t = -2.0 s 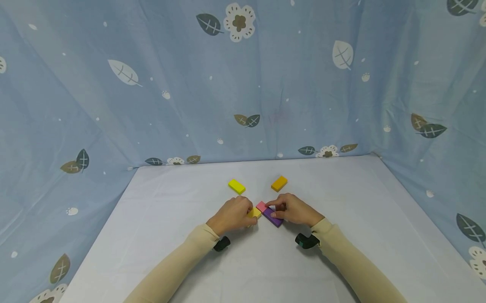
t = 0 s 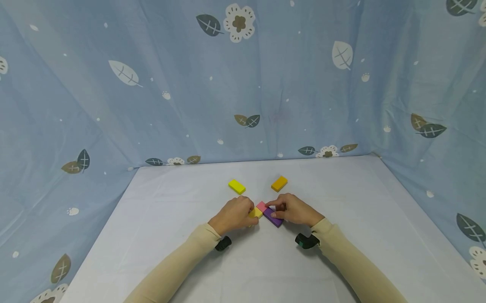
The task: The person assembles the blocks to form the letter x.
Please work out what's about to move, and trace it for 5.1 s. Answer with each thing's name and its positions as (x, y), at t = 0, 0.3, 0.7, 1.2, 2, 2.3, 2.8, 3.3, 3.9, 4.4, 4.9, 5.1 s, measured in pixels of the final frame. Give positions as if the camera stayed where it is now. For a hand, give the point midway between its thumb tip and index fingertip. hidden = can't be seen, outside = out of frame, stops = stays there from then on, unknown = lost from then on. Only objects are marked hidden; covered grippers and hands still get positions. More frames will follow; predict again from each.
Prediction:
left hand: (251, 221) (251, 221) (251, 221) (251, 221) (251, 221) (253, 215) (253, 207) (254, 203) (255, 203) (254, 204) (255, 208) (255, 210)

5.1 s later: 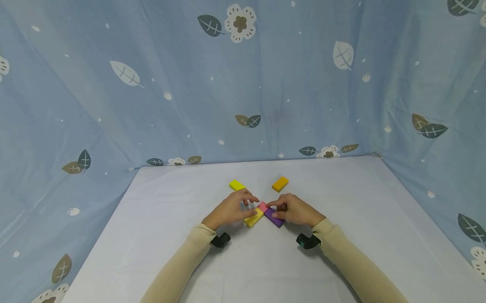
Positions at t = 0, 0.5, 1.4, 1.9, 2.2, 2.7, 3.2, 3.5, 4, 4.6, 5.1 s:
right hand: (269, 213) (269, 213) (269, 213) (268, 213) (268, 213) (271, 205) (283, 187) (286, 181) stops

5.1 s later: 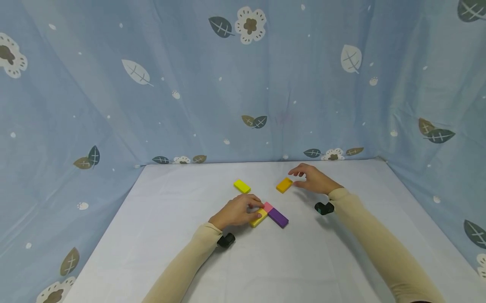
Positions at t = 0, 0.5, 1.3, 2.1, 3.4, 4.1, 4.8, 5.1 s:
right hand: (291, 181) (288, 182) (285, 186) stops

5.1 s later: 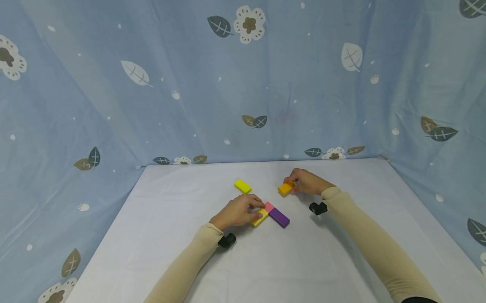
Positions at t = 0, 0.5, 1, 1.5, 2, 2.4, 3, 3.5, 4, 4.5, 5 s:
orange rectangular block: (286, 189) (284, 189) (283, 190) (281, 192) (279, 193) (278, 195) (277, 198) stops
right hand: (286, 189) (284, 190) (283, 190) (281, 192) (279, 194) (277, 196) (277, 199) stops

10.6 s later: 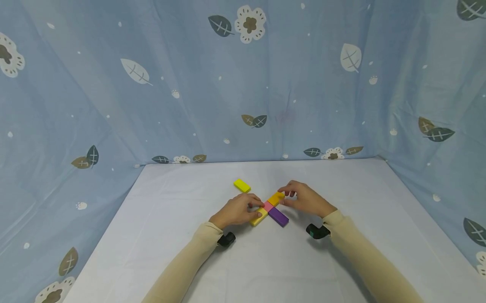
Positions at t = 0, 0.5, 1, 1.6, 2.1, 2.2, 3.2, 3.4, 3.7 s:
left hand: (262, 213) (262, 213) (261, 213) (262, 212) (262, 213) (262, 212) (263, 209) (260, 204) (251, 194)
right hand: (279, 199) (278, 202) (276, 207) stops

